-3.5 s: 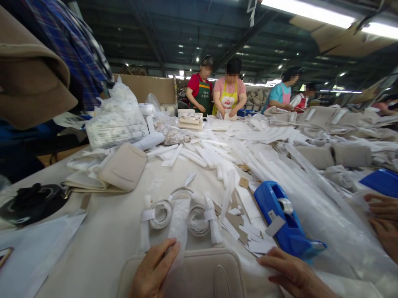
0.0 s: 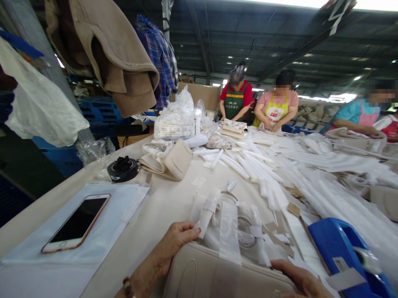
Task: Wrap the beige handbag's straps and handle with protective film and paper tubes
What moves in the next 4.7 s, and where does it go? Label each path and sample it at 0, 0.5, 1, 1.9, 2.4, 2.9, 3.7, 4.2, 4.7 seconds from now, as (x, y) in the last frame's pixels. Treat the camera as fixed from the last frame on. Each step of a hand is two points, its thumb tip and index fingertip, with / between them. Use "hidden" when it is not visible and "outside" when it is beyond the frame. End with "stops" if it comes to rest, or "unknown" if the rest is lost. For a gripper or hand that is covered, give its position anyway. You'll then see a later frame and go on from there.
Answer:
beige handbag with coiled straps: (227, 273) (227, 276) (226, 277) (227, 275) (226, 277) (224, 278) (227, 286) (231, 294) (231, 292)
short translucent film strip: (229, 240) (230, 242) (229, 241) (228, 238) (227, 241) (225, 243) (222, 249) (223, 248) (231, 252)
long translucent film strip: hidden hidden hidden hidden (150, 244) (128, 251) stops
left hand: (202, 229)/(202, 236) (205, 228)/(211, 237) (195, 239)/(183, 253) (164, 255)/(169, 255) (127, 260)/(132, 266) (190, 274)/(188, 254) (190, 255)/(174, 267) (193, 268)/(220, 260) (217, 282)/(229, 242)

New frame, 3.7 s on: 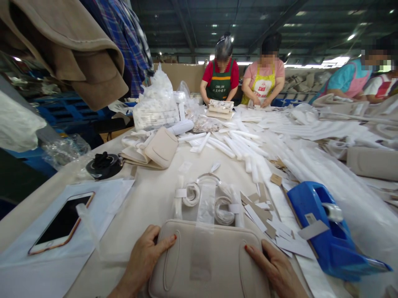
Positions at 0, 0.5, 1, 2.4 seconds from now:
beige handbag with coiled straps: (208, 252) (210, 258) (212, 256) (199, 238)
short translucent film strip: (205, 223) (204, 222) (213, 224) (209, 224)
left hand: (174, 233)/(161, 245) (174, 244)/(198, 233) (201, 250)/(209, 216) (198, 248)/(207, 242)
right hand: (247, 244)/(261, 262) (247, 243)/(259, 259) (247, 244)/(257, 259) (208, 197)/(204, 200)

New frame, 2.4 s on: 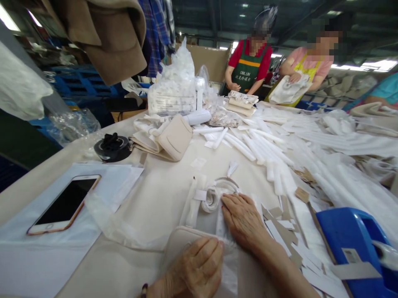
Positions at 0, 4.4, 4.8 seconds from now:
short translucent film strip: (226, 240) (221, 259) (224, 238)
left hand: (214, 270)/(223, 263) outside/(229, 262) outside/(228, 263)

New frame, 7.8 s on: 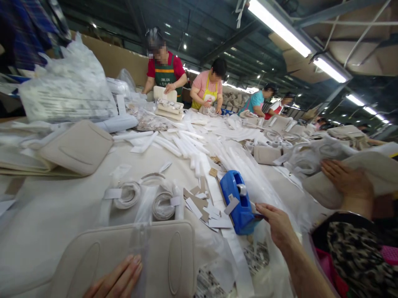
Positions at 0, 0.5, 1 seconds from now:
small piece of clear tape: (254, 208) (262, 225) hidden
right hand: (257, 207)/(257, 213) (259, 229)/(260, 237) (169, 292)/outside

